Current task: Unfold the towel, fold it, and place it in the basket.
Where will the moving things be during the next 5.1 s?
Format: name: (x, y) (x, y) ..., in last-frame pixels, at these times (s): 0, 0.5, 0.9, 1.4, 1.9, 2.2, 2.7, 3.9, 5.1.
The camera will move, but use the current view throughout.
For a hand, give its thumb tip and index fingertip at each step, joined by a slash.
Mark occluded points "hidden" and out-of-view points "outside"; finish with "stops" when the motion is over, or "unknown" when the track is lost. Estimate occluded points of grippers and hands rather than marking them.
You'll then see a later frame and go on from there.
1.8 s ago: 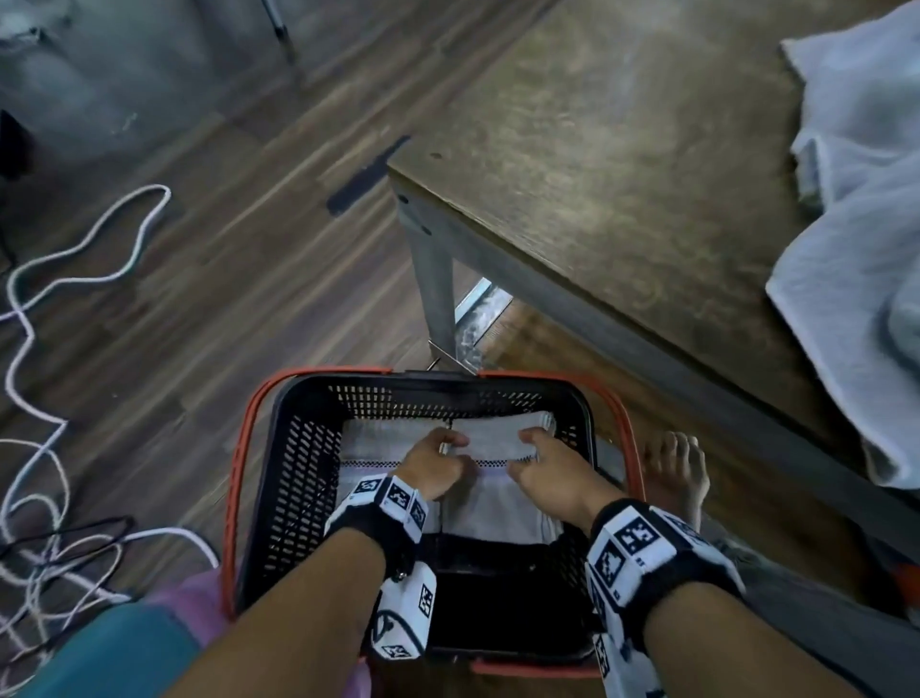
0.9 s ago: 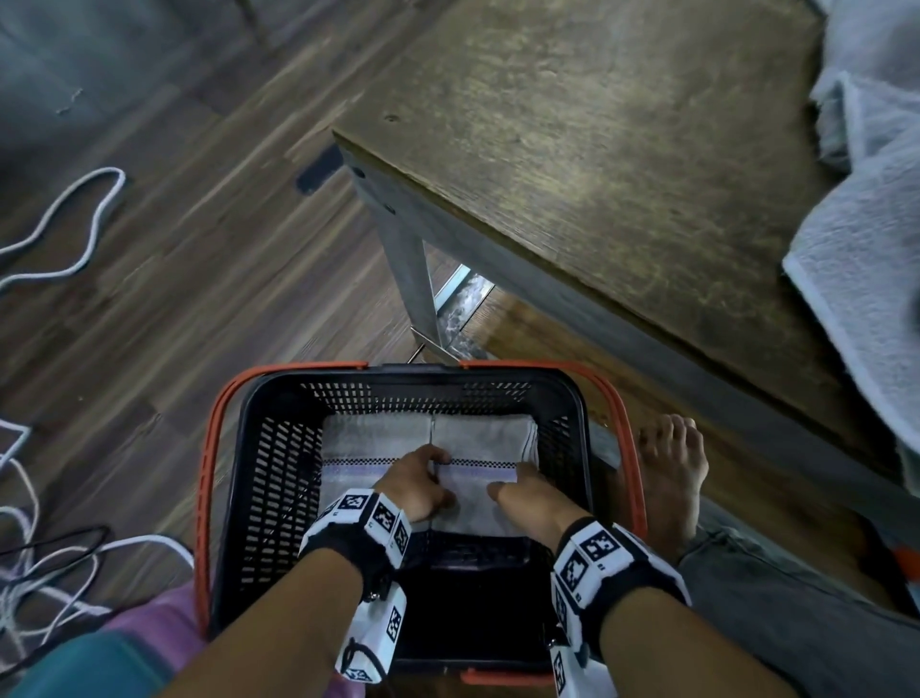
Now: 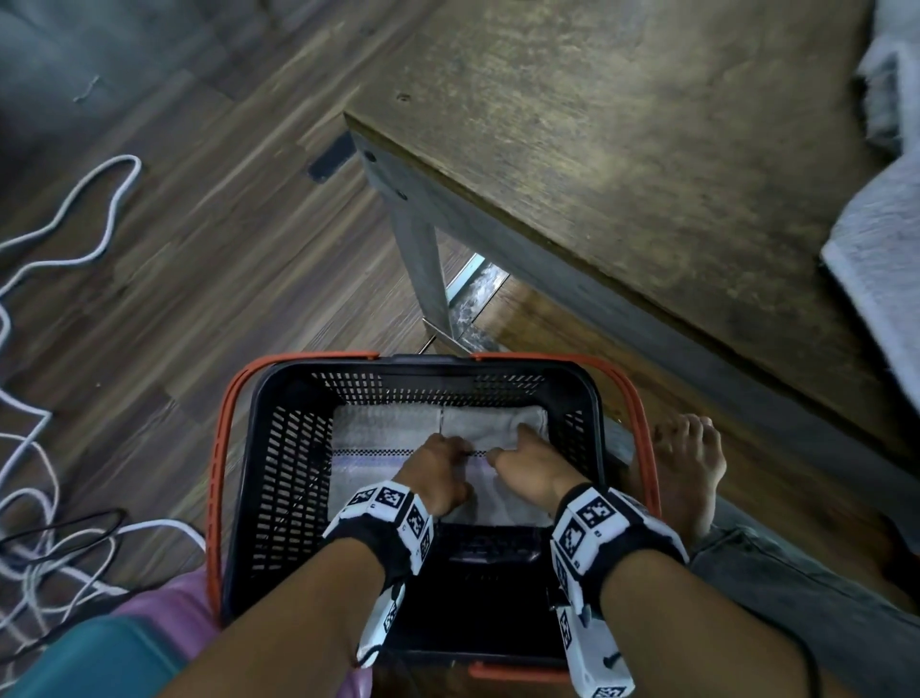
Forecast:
white towel with checkered stripe: (489, 461) (505, 497) (505, 497) hidden hidden hidden hidden hidden hidden
left hand: (467, 487)/(471, 454) (446, 430)/(462, 465) unknown
right hand: (491, 447)/(512, 428) (451, 423)/(468, 449) unknown

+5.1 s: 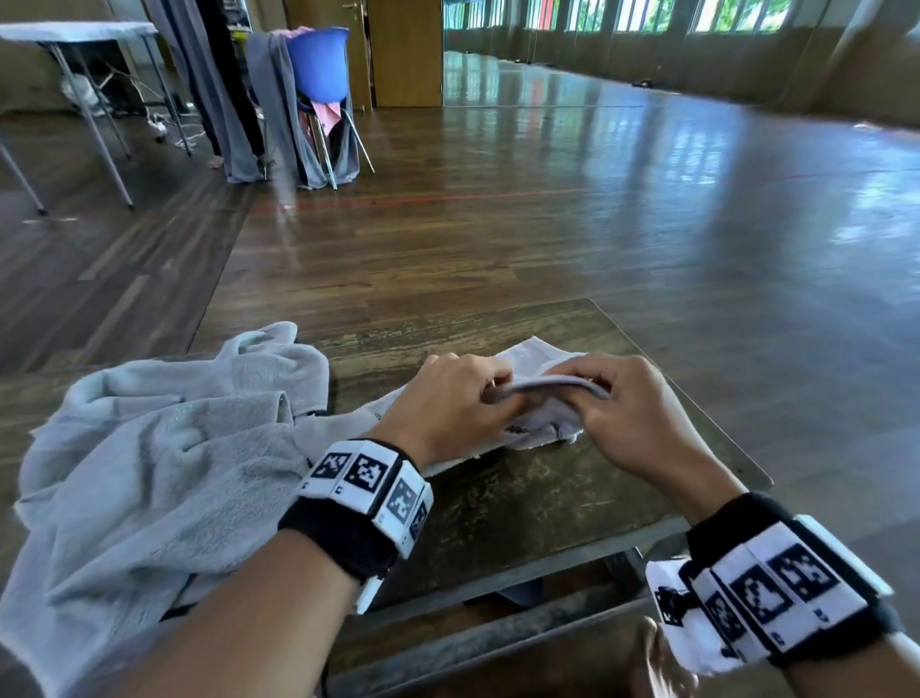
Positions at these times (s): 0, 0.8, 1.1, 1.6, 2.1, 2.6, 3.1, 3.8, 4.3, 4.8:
white towel with checkered stripe: (525, 400) (509, 441) (510, 441) (471, 485) (434, 229) (437, 264) (481, 348) (516, 517) (493, 460) (492, 470)
left hand: (532, 391)/(488, 406) (419, 439)/(415, 444) (469, 463)/(460, 461) (449, 451)/(432, 452) (334, 200)/(338, 203) (335, 232)/(351, 229) (350, 360)/(333, 377) (360, 438)/(344, 462) (377, 348)/(369, 368) (405, 386)/(401, 383)
right hand: (559, 390)/(536, 386) (599, 440)/(620, 458) (540, 431)/(535, 444) (486, 403)/(494, 408) (545, 180)/(528, 179) (528, 236)/(524, 239) (592, 330)/(616, 356) (635, 412)/(630, 433) (558, 345)/(573, 351) (544, 373)/(557, 374)

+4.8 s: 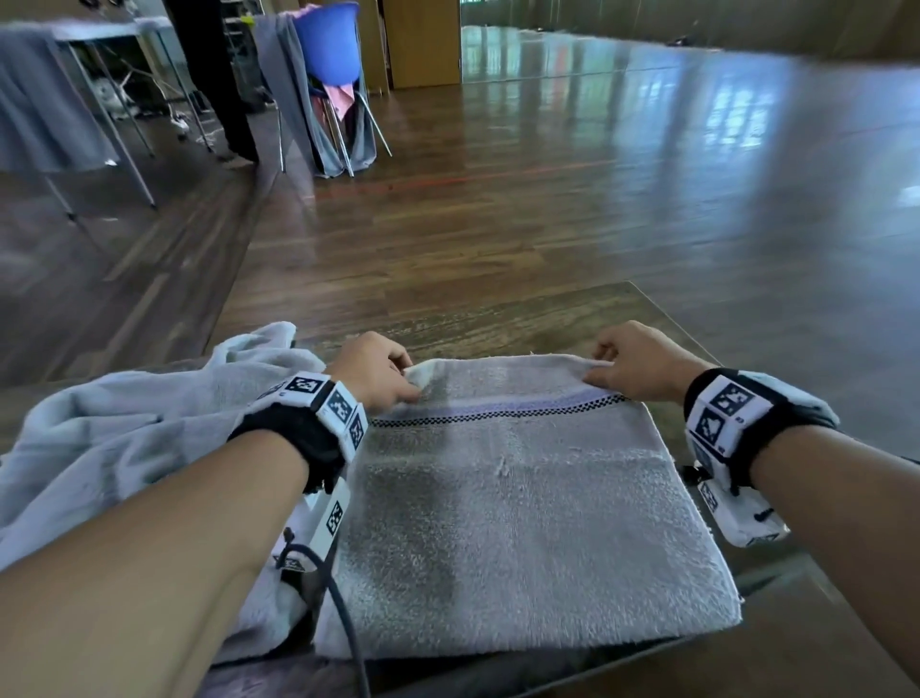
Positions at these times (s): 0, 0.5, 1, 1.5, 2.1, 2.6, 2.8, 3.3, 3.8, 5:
white towel with checkered stripe: (520, 496) (522, 494) (526, 491) (551, 162) (519, 536) (508, 475) (507, 466) (511, 390) (504, 442) (508, 492)
left hand: (414, 396)/(409, 392) (381, 385)/(379, 379) (320, 346)/(328, 341) outside (298, 560)/(307, 534) (369, 436)/(365, 430) (363, 422)/(364, 421) (346, 430)/(354, 401) (355, 478)/(329, 487) (509, 490)/(494, 432)
right hand: (581, 374)/(597, 376) (636, 343)/(628, 341) (724, 295)/(708, 293) outside (732, 498)/(721, 494) (620, 406)/(628, 415) (623, 392)/(630, 402) (693, 392)/(687, 394) (662, 454)/(704, 483) (505, 515)/(490, 445)

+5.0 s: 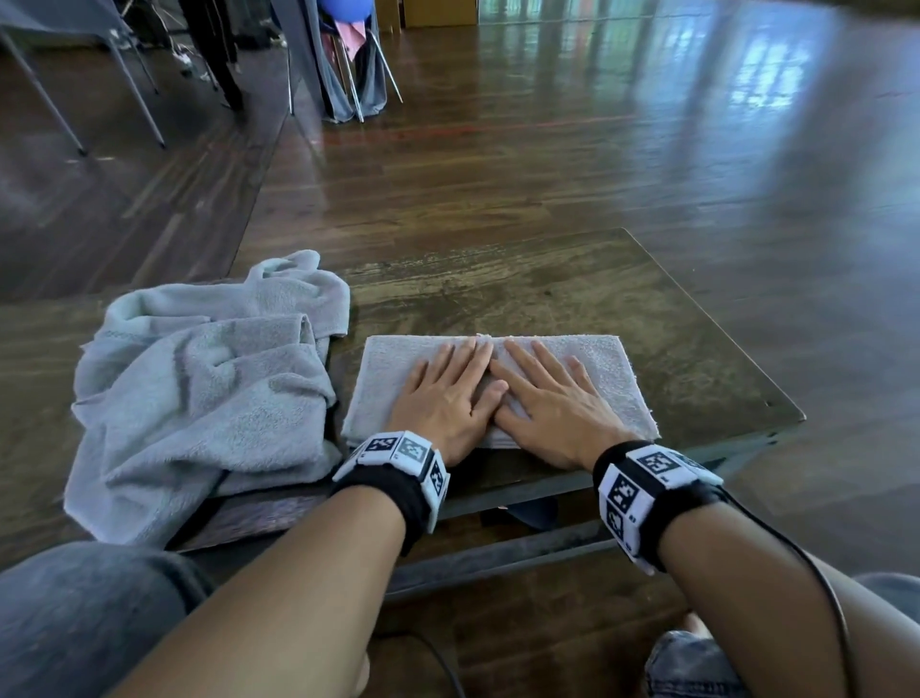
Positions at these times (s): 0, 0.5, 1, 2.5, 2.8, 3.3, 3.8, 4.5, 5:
white towel with checkered stripe: (497, 386) (494, 390) (494, 390) (507, 339) (511, 339) (506, 329) (508, 417) (513, 407) (502, 363)
left hand: (498, 382)/(489, 341) (454, 390)/(434, 344) (450, 393)/(408, 345) (439, 435)/(491, 378) (473, 406)/(477, 393) (457, 311)/(460, 326) (487, 394)/(452, 406) (477, 366)/(457, 367) (557, 422)/(520, 364)
right hand: (494, 401)/(485, 350) (522, 405)/(564, 340) (524, 403)/(593, 331) (592, 418)/(541, 360) (590, 437)/(557, 385) (552, 378)/(562, 381) (553, 380)/(556, 400) (562, 365)/(573, 356) (580, 401)/(572, 409)

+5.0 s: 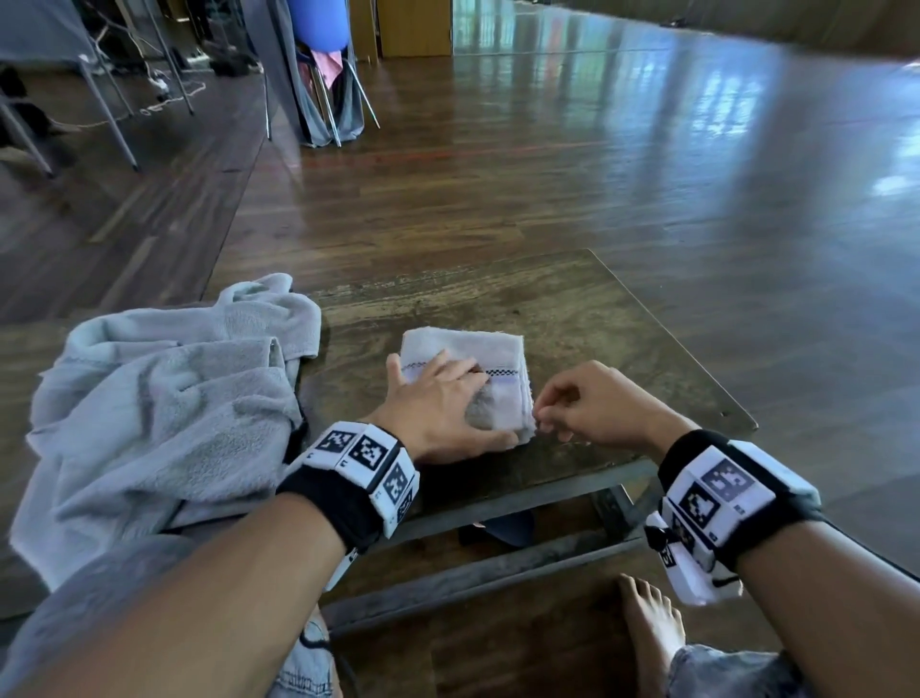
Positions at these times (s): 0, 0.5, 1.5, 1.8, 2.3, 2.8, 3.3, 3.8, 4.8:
white towel with checkered stripe: (469, 381) (470, 380) (479, 387) (479, 395) (471, 407) (471, 407) (474, 409) (478, 404) outside
left hand: (522, 438)/(488, 382) (518, 371)/(504, 402) (498, 397)/(480, 358) (488, 410)/(479, 360) (464, 393)/(446, 351) (448, 394)/(434, 355) (443, 391)/(430, 354) (445, 384)/(417, 383) outside
right hand: (545, 416)/(537, 424) (530, 421)/(516, 415) (524, 407)/(522, 384) (474, 396)/(480, 356) (482, 389)/(513, 352) (491, 400)/(528, 360) (492, 401)/(535, 362) (493, 403)/(557, 370) (34, 229)/(83, 143)

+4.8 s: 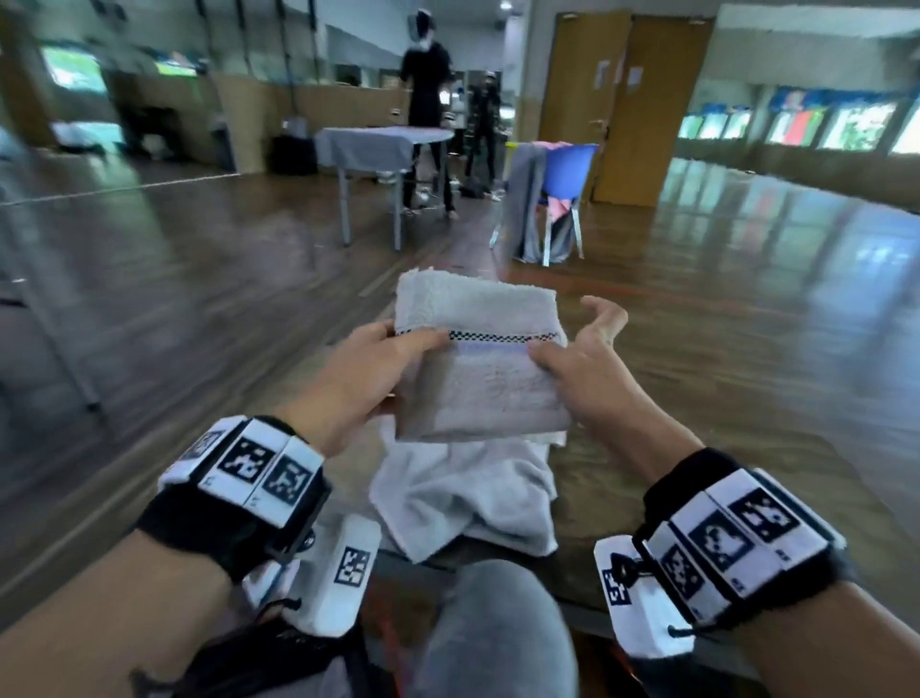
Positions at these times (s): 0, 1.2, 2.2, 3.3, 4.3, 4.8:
white towel with checkered stripe: (479, 357) outside outside outside outside hidden
left hand: (451, 336)/(451, 341) outside outside outside (238, 502)/(246, 517) (470, 488)/(468, 471)
right hand: (538, 343)/(578, 308) outside outside outside (254, 488)/(262, 501) (544, 434)/(538, 441)

